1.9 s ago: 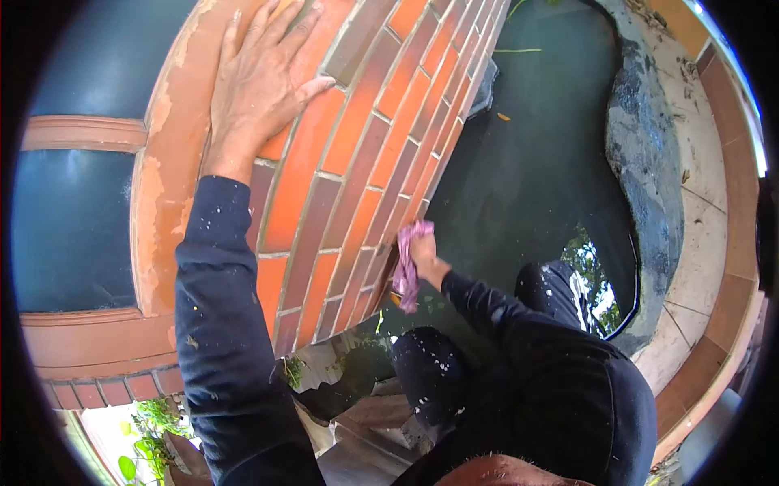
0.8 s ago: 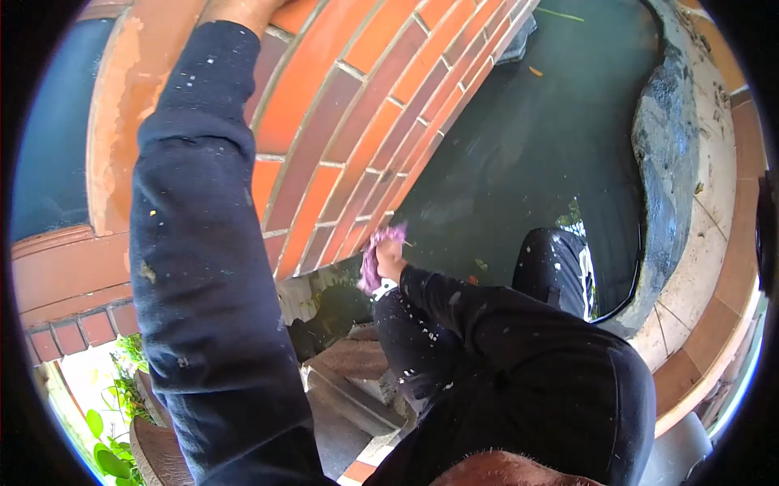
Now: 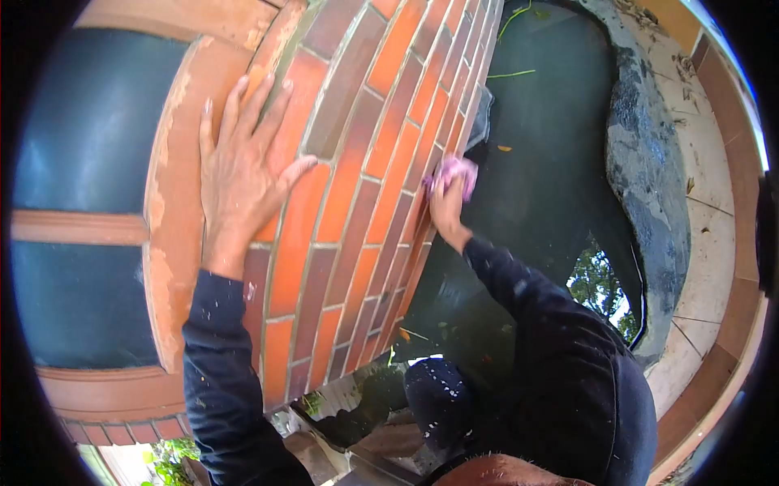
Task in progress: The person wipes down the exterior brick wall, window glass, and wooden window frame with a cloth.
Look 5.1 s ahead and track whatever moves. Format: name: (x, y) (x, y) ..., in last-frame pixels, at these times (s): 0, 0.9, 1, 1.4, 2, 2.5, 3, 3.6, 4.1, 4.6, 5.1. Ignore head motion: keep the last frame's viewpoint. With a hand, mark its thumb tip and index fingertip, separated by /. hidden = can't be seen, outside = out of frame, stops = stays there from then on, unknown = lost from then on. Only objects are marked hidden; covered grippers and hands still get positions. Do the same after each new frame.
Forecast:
pink patterned cloth: (455, 175) (412, 37) (442, 49) (462, 62) (452, 109) (451, 104) (453, 61) (442, 59) (439, 69) (409, 62) (420, 55)
right hand: (442, 170)/(450, 162) (406, 48)/(418, 39) (430, 67)/(439, 60) (450, 42)/(459, 39) (455, 60)/(452, 61) (431, 66)/(434, 64) (454, 21)/(442, 30) (435, 17)/(421, 25) (425, 26)/(430, 38) (398, 17)/(406, 13) (407, 1)/outside

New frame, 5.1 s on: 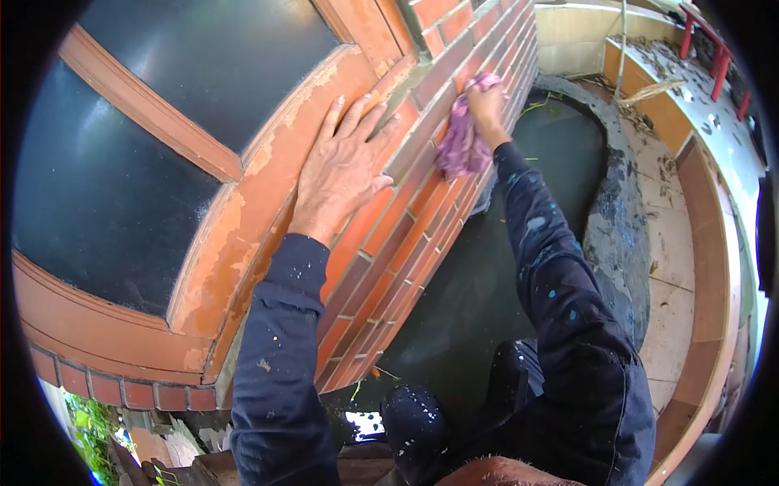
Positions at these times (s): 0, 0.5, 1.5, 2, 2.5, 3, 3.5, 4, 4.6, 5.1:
pink patterned cloth: (465, 129) (445, 170) (423, 102) (456, 107) (428, 137) (455, 50) (298, 276) (257, 213) (272, 292) (260, 299)
right hand: (471, 83)/(481, 85) (439, 137)/(453, 123) (431, 64)/(448, 49) (437, 67)/(459, 50) (443, 108)/(425, 100) (419, 78)/(429, 41) (299, 279)/(277, 268) (266, 277)/(247, 272) (268, 337)/(233, 332) (288, 320)/(260, 320)

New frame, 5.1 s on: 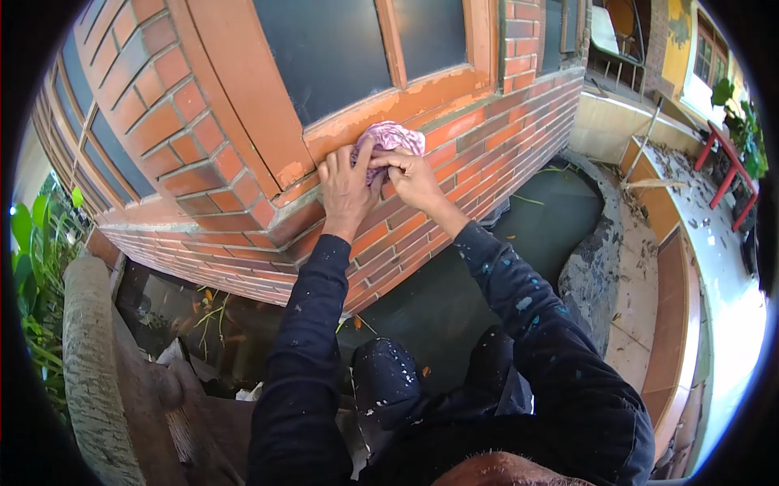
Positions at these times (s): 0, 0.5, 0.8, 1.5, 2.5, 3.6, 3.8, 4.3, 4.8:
pink patterned cloth: (389, 145) (353, 153) (376, 156) (182, 26) (340, 161) (341, 159) (342, 160) (398, 254) (541, 454)
left hand: (375, 168)/(371, 147) (346, 174)/(332, 149) (355, 166)/(357, 144) (167, 6)/outside (335, 171)/(329, 146) (336, 165)/(326, 143) (338, 169)/(328, 145) (406, 271)/(381, 276) (529, 456)/(500, 441)
right hand: (392, 169)/(373, 162) (411, 147)/(418, 127) (413, 149)/(418, 128) (416, 150)/(420, 127) (418, 152)/(424, 130) (430, 162)/(425, 136) (477, 270)/(474, 251) (633, 470)/(623, 474) unknown

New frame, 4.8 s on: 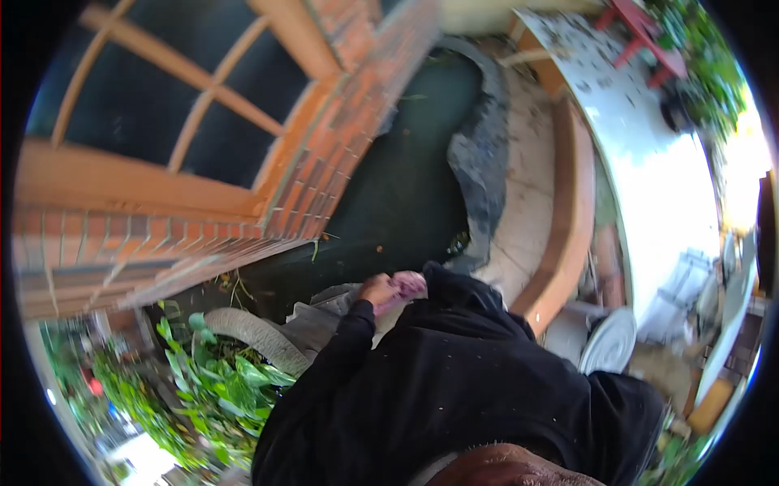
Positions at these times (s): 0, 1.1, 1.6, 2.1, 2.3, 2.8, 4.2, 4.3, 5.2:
pink patterned cloth: (407, 287) (460, 250) (495, 201) (520, 93) (527, 72) (537, 48) outside outside hidden
left hand: (397, 289)/(389, 284) (465, 240)/(451, 243) (498, 192)/(485, 201) (523, 88)/(506, 93) (532, 67)/(518, 73) (535, 47)/(530, 45) outside unknown
right hand: (508, 333)/(507, 335) (588, 265)/(586, 263) (614, 162)/(612, 160) (623, 198)/(621, 202) (614, 147)/(613, 151) (600, 73)/(598, 78) (582, 35)/(586, 40) stops

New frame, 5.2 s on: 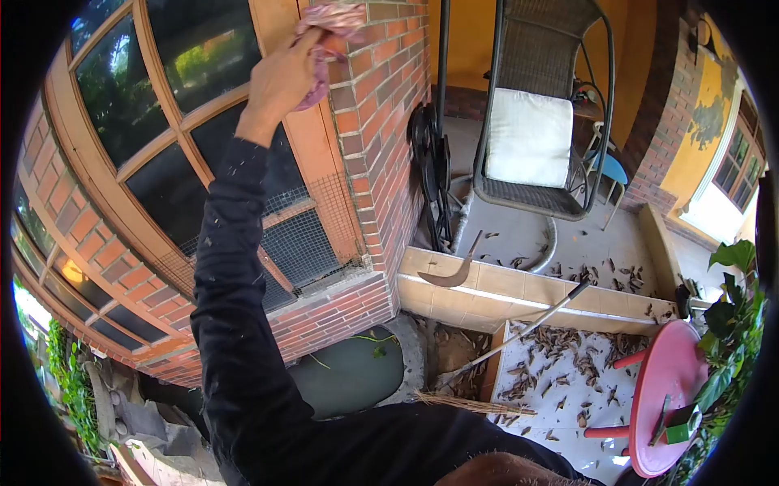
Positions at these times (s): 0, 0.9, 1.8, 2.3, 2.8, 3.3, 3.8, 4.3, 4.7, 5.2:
pink patterned cloth: (329, 39) (350, 79) (313, 11) (311, 49) (311, 83) (389, 11) outside (440, 29) (354, 10) outside
left hand: (308, 54)/(318, 34) (334, 83)/(343, 70) outside unknown
right hand: (520, 427)/(516, 436) (515, 424)/(513, 430) (500, 402)/(502, 399) unknown

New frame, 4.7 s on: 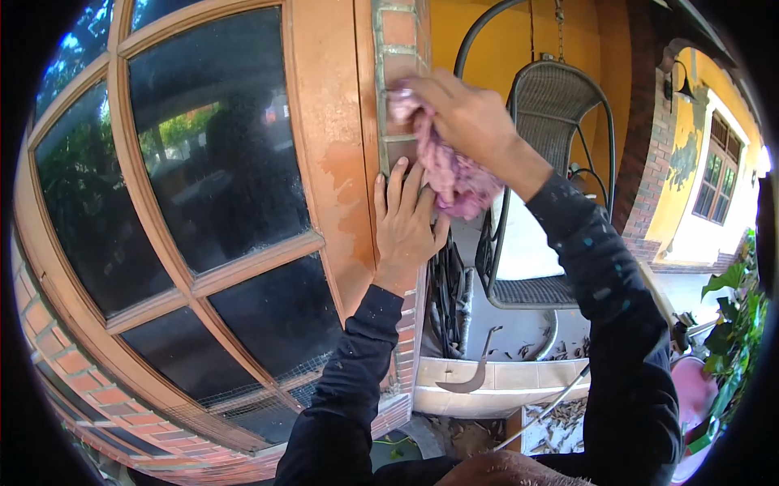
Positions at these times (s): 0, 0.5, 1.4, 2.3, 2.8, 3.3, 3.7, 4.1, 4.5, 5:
pink patterned cloth: (446, 160) (425, 62) (431, 130) (431, 63) (423, 17) (515, 107) (424, 3) (485, 68) outside (515, 58)
left hand: (443, 211)/(430, 182) (441, 208)/(435, 176) (440, 208)/(429, 178) (416, 99)/(410, 71) (421, 106)/(409, 68) (422, 110)/(410, 68) (418, 106)/(407, 67) (422, 109)/(408, 70) (420, 112)/(407, 73) (431, 24)/outside
right hand: (433, 102)/(415, 87) (402, 71)/(371, 50) (415, 67)/(410, 55) (411, 33)/(397, 7) outside (492, 46)/(499, 47) outside (478, 17)/(479, 19) outside outside

